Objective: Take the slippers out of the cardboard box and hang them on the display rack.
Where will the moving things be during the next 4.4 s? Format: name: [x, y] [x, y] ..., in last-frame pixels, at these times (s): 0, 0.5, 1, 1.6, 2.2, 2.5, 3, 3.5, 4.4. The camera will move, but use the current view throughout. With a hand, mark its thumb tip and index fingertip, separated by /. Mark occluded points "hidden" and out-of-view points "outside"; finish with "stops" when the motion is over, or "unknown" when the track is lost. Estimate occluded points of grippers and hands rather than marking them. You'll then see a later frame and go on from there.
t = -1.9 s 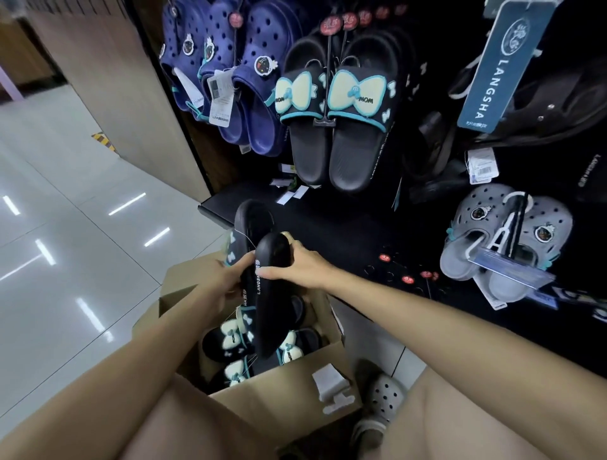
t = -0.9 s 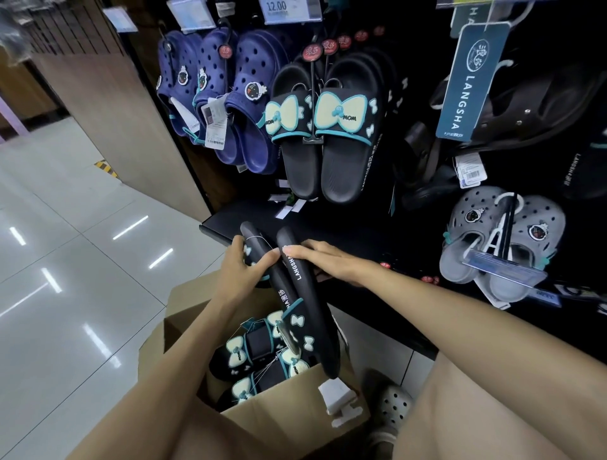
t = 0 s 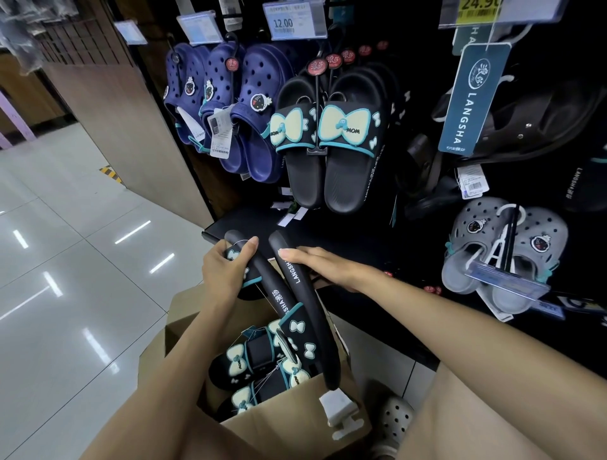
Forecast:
black slippers with bows: [289, 299] [288, 296] [288, 300] [286, 295] [274, 272] [283, 276] [319, 276] [334, 286] [344, 306]
left hand: [255, 238]/[248, 251] [248, 234]/[241, 253] [246, 238]/[240, 255] [231, 234]/[225, 251] [201, 252]/[207, 263] [227, 262]/[233, 272] [280, 273]/[284, 282] [283, 248]/[295, 260] [322, 277]/[311, 285]
right hand: [281, 249]/[279, 264] [284, 242]/[280, 259] [284, 246]/[281, 267] [289, 245]/[287, 261] [311, 223]/[311, 233] [312, 244]/[323, 238] [349, 244]/[358, 250] [380, 269]/[378, 261] [388, 296]/[389, 282]

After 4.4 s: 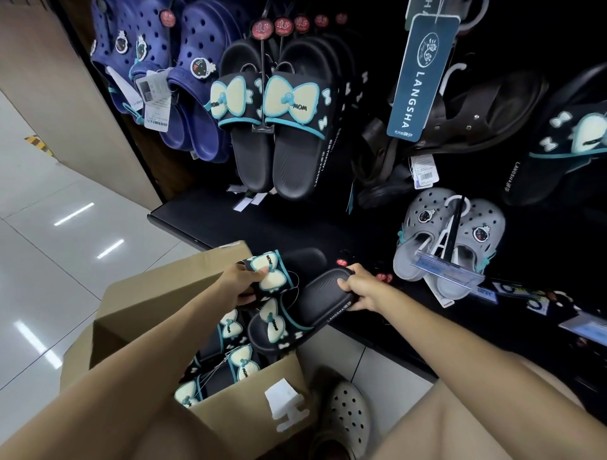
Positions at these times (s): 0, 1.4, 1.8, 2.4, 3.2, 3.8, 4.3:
black slippers with bows: [294, 296] [285, 281] [297, 281] [307, 274] [309, 277] [291, 274] [269, 284]
black hanger with red tag: hidden [383, 285] [383, 285] [383, 285] [388, 311] [353, 278] [316, 274]
left hand: [270, 267]/[259, 274] [279, 251]/[269, 248] [309, 256]/[299, 248] [321, 252]/[310, 245] [325, 259]/[312, 247] [306, 251]/[295, 241] [279, 247]/[266, 245]
right hand: [338, 285]/[341, 271] [336, 303]/[335, 299] [365, 316]/[365, 308] [377, 314]/[376, 298] [391, 317]/[391, 309] [348, 282]/[350, 277] [316, 279]/[318, 272]

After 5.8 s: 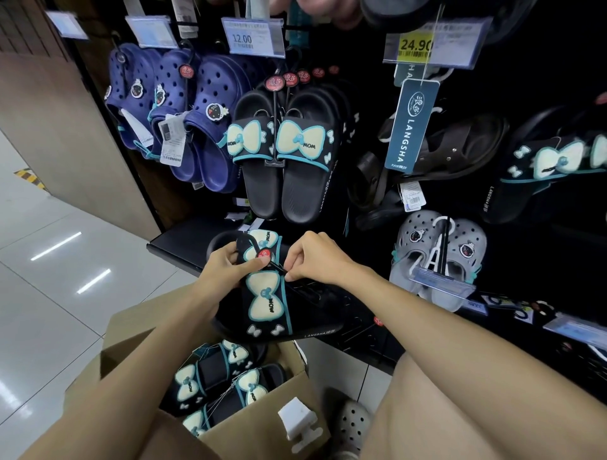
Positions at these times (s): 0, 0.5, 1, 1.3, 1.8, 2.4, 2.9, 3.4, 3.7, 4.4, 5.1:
black slippers with bows: [270, 286] [269, 281] [281, 305] [281, 311] [282, 312] [284, 300] [278, 295] [275, 296] [267, 299] [286, 313] [296, 304]
black hanger with red tag: [285, 272] [279, 270] [291, 300] [290, 304] [290, 307] [279, 292] [268, 278] [261, 272] [267, 272] [284, 283] [293, 273]
left hand: [270, 259]/[265, 248] [264, 247]/[261, 243] [277, 271]/[270, 248] [280, 275]/[276, 267] [285, 280]/[274, 278] [272, 264]/[262, 264] [256, 248]/[247, 248] [245, 238]/[238, 241] [260, 241]/[253, 240] [285, 259]/[276, 254] [283, 274]/[290, 249]
right hand: [286, 281]/[285, 274] [287, 268]/[283, 264] [300, 279]/[270, 235] [296, 282]/[271, 249] [305, 288]/[285, 252] [305, 282]/[296, 245] [306, 290]/[290, 250] [308, 295]/[286, 254] [287, 278]/[279, 248] [279, 243]/[283, 243] [291, 230]/[293, 232]

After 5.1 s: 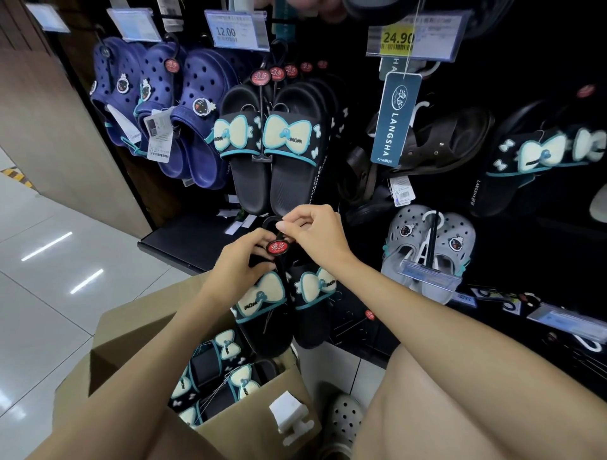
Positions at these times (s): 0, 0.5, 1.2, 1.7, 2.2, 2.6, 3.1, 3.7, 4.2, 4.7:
black slippers with bows: [285, 299] [288, 296] [292, 292] [298, 283] [371, 272] [453, 258] [506, 235] [553, 207] [559, 207] [547, 197]
black hanger with red tag: [282, 267] [284, 264] [291, 262] [303, 250] [398, 225] [511, 196] [576, 163] [606, 149] [606, 139] [591, 130]
left hand: [272, 269]/[278, 244] [266, 263]/[271, 253] [281, 239]/[279, 238] [300, 227]/[296, 230] [385, 199]/[389, 198] [490, 168]/[489, 170] [556, 145]/[552, 151] [567, 131]/[579, 127] [556, 143]/[563, 131] [547, 139]/[555, 116]
right hand: [279, 225]/[280, 227] [281, 219]/[286, 223] [293, 219]/[296, 221] [306, 227]/[312, 224] [398, 201]/[394, 205] [521, 162]/[511, 169] [600, 125]/[583, 138] outside outside outside/[604, 113]

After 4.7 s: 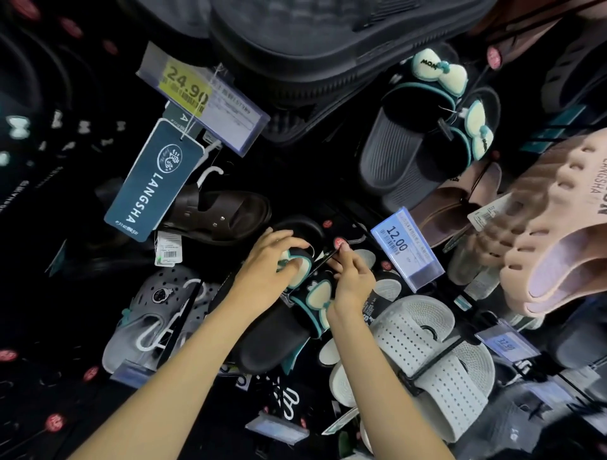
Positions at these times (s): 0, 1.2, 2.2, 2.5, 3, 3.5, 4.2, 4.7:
black slippers with bows: [289, 299] [286, 268] [293, 270] stops
black hanger with red tag: [325, 260] [319, 243] [326, 251] [326, 251] [326, 251] hidden hidden hidden
left hand: [300, 259]/[309, 241] [290, 255]/[294, 232] [251, 291]/[259, 274] [127, 325]/[146, 313] outside unknown
right hand: [341, 246]/[334, 249] [330, 228]/[326, 234] [272, 277]/[271, 274] [169, 308]/[167, 310] outside outside outside outside

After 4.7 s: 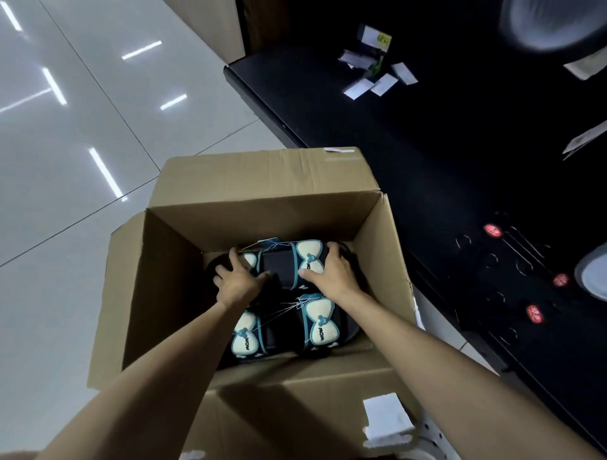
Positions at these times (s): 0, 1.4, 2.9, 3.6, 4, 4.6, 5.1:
black slippers with bows: [278, 267] [413, 279] [566, 286] [461, 305] [501, 356] [501, 362] [486, 364]
left hand: [271, 272]/[233, 250] [347, 238]/[285, 180] [476, 239]/[449, 164] [397, 256]/[393, 183] [492, 288]/[489, 228] [530, 319]/[511, 230] [542, 303]/[499, 248]
right hand: [301, 271]/[329, 245] [532, 279]/[587, 217] outside outside [590, 347]/[562, 233] [581, 349]/[560, 242] [568, 353]/[587, 241]

